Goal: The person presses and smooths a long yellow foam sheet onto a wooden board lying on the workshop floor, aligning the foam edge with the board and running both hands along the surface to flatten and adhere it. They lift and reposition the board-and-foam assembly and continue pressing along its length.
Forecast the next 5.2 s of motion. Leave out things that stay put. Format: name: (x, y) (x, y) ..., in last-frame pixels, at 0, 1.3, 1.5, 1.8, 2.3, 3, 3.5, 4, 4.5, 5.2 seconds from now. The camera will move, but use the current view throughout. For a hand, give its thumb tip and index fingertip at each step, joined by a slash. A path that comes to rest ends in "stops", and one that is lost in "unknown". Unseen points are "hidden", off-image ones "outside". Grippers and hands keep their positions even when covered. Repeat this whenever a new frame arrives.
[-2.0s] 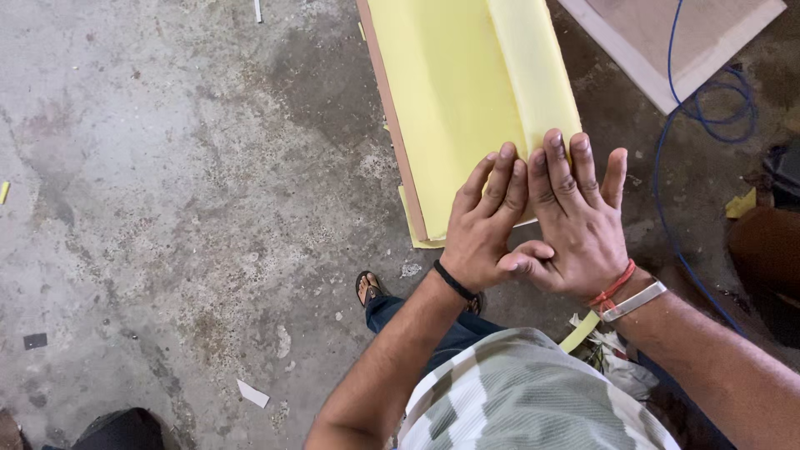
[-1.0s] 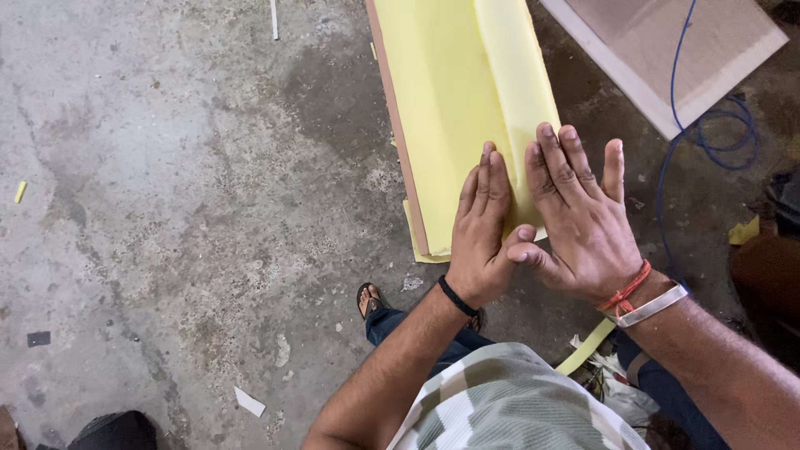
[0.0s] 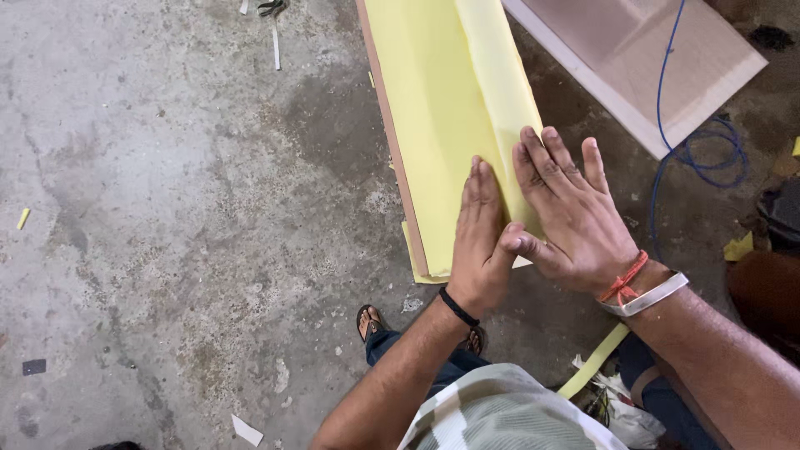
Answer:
yellow foam sheet on wooden board: (452, 129) (445, 115) (462, 114) (462, 107) (463, 107) (458, 98) (457, 92) (451, 91) (443, 82) (440, 73)
left hand: (518, 225)/(486, 165) (512, 204)/(475, 146) (513, 204)/(472, 142) (498, 175)/(462, 124) (520, 178)/(478, 118) (511, 153)/(478, 106) (498, 142)/(465, 94) (510, 134)/(467, 84) (477, 107)/(450, 69) (461, 93)/(440, 54)
right hand: (511, 242)/(527, 144) (480, 240)/(496, 133) (487, 222)/(497, 129) (489, 207)/(499, 102) (491, 208)/(503, 112) (491, 190)/(507, 83) (496, 152)/(516, 58) (464, 171)/(484, 70) (470, 136)/(487, 47) (462, 113)/(486, 29)

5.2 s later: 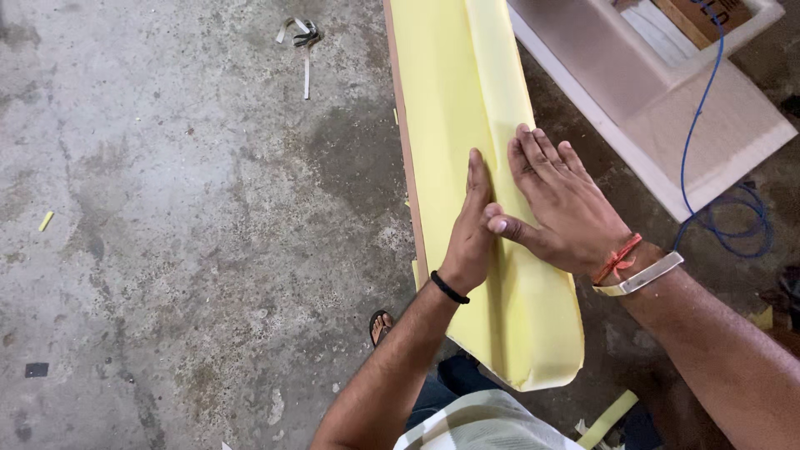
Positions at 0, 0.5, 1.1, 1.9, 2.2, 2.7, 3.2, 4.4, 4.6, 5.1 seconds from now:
yellow foam sheet on wooden board: (472, 177) (471, 175) (468, 173) (467, 167) (462, 163) (463, 155) (461, 155) (466, 144) (467, 148) (478, 190)
left hand: (493, 206)/(473, 153) (514, 199)/(488, 147) (499, 186)/(476, 134) (493, 179)/(469, 125) (499, 151)/(472, 108) (476, 150)/(463, 106) (499, 129)/(480, 90) (491, 111)/(483, 76) (478, 118)/(463, 89) (517, 154)/(489, 87)
right hand: (492, 226)/(521, 138) (479, 243)/(503, 140) (488, 202)/(522, 114) (490, 190)/(513, 106) (477, 180)/(505, 93) (477, 169)/(504, 82) (473, 160)/(498, 78) (464, 135)/(489, 61) (484, 114)/(524, 43) (629, 256)/(627, 204)

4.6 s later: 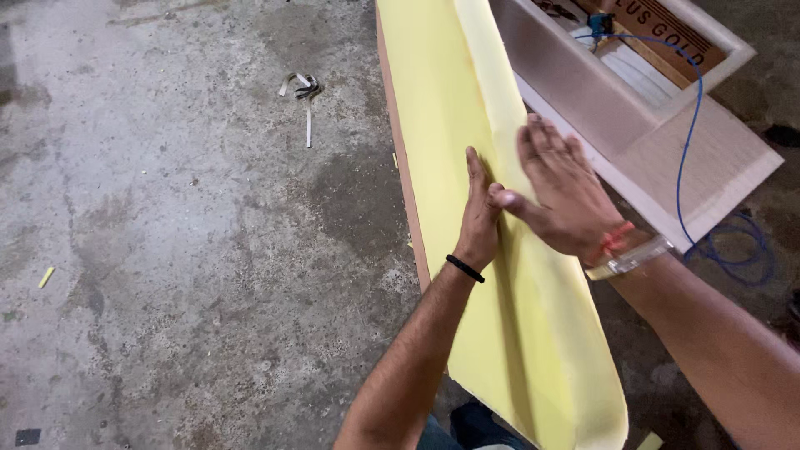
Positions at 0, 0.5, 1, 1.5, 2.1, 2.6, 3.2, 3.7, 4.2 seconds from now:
yellow foam sheet on wooden board: (481, 215) (494, 255) (482, 255) (478, 260) (513, 323) (509, 371) (495, 356) (495, 348) (495, 336)
left hand: (490, 187)/(471, 155) (531, 223)/(498, 159) (515, 300)/(495, 228) (532, 295)/(494, 226) outside/(521, 392) (546, 441)/(509, 417) (535, 413)/(520, 412) (530, 441)/(495, 410) (521, 405)/(507, 392)
right hand: (499, 192)/(529, 122) (654, 333)/(642, 270) (510, 323)/(543, 229) (522, 319)/(551, 236) outside/(632, 448) outside/(554, 425) (538, 411)/(530, 406) (539, 408)/(534, 391) outside/(597, 418)

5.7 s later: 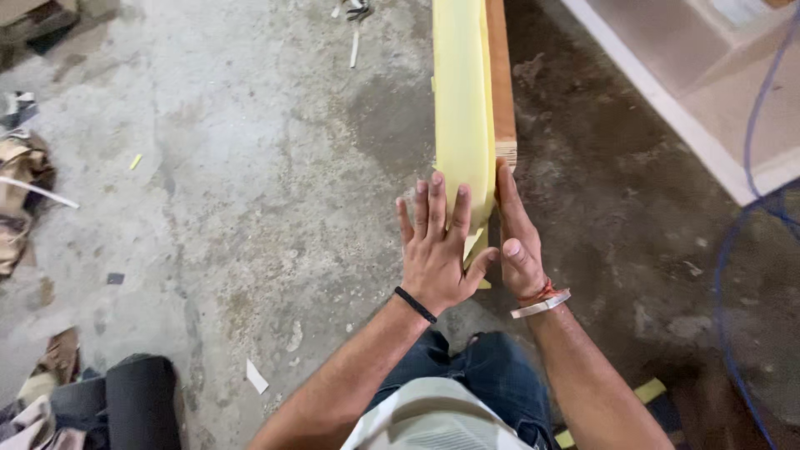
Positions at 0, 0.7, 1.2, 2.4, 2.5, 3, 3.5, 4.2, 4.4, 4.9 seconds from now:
yellow foam sheet on wooden board: (468, 135) (451, 131) (456, 130) (456, 109) (455, 104) (452, 92) (447, 80) (442, 74) (444, 70) (442, 67)
left hand: (495, 248)/(460, 186) (474, 227)/(439, 173) (487, 242)/(437, 170) (465, 202)/(430, 129) (471, 195)/(434, 125) (475, 182)/(423, 114) (474, 177)/(432, 111) (473, 169)/(422, 99) (471, 155)/(411, 81) (476, 149)/(425, 86)
right hand: (511, 243)/(506, 165) (483, 247)/(463, 157) (503, 223)/(473, 150) (500, 193)/(465, 137) (497, 187)/(464, 132) (505, 178)/(463, 129) (491, 167)/(441, 115) (491, 135)/(442, 101) (502, 129)/(463, 97) (490, 115)/(449, 90)

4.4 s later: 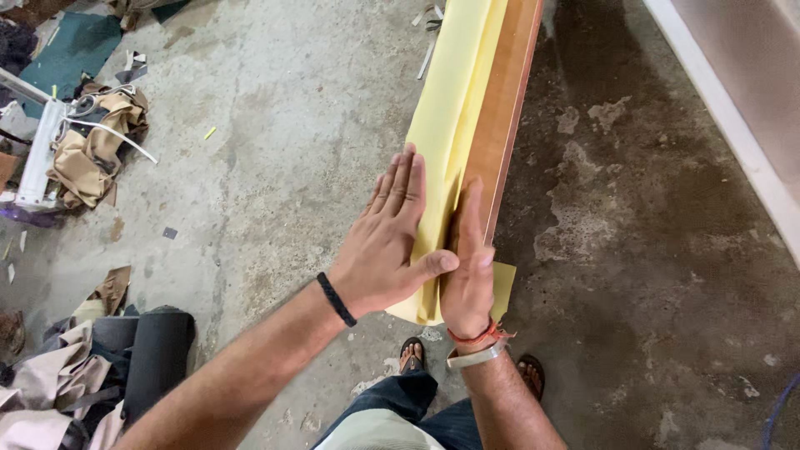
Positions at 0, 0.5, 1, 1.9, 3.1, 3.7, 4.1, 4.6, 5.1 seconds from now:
yellow foam sheet on wooden board: (450, 157) (451, 151) (455, 147) (456, 141) (446, 129) (441, 130) (443, 126) (437, 115) (438, 112)
left hand: (454, 265)/(418, 157) (463, 257)/(437, 161) (472, 233)/(442, 147) (472, 198)/(430, 110) (477, 182)/(441, 82) (469, 138)/(430, 55) (482, 126)/(429, 35) (477, 104)/(426, 17) (476, 91)/(428, 7)
right hand: (492, 250)/(476, 182) (485, 226)/(463, 170) (496, 209)/(468, 148) (525, 178)/(488, 140) (504, 146)/(491, 99) (540, 121)/(487, 85) (522, 95)/(490, 77) (516, 77)/(500, 56) (518, 67)/(512, 51)

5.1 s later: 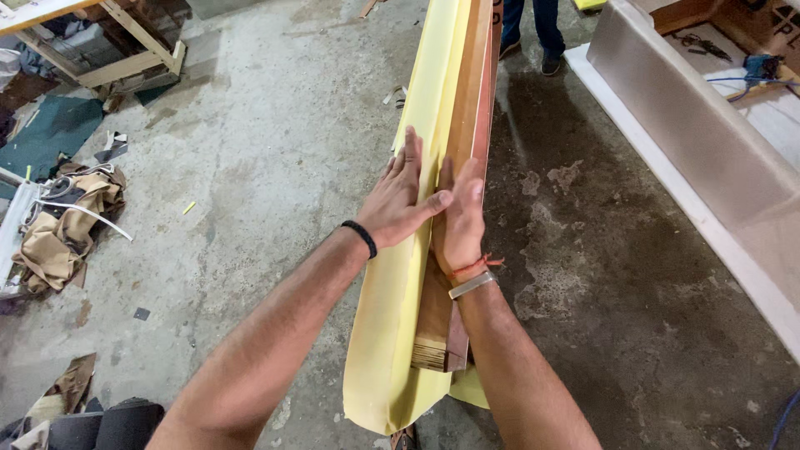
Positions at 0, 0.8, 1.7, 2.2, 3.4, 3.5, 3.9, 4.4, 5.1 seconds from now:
yellow foam sheet on wooden board: (418, 212) (422, 232) (416, 252) (404, 272) (433, 262) (434, 268) (420, 268) (392, 264) (390, 223)
left hand: (449, 200)/(402, 128) (448, 186)/(424, 137) (436, 296)/(398, 228) (373, 330)/(375, 269) (429, 228)/(420, 189) (400, 232)/(436, 213) (365, 330)/(399, 290) (283, 317)/(341, 312) (264, 251)/(316, 263)
right hand: (481, 180)/(475, 156) (487, 213)/(465, 182) (425, 285)/(464, 213) (404, 346)/(430, 270) (466, 307)/(464, 264) (467, 309)/(461, 264) (447, 331)/(447, 269) (361, 349)/(412, 272) (385, 264)/(450, 200)

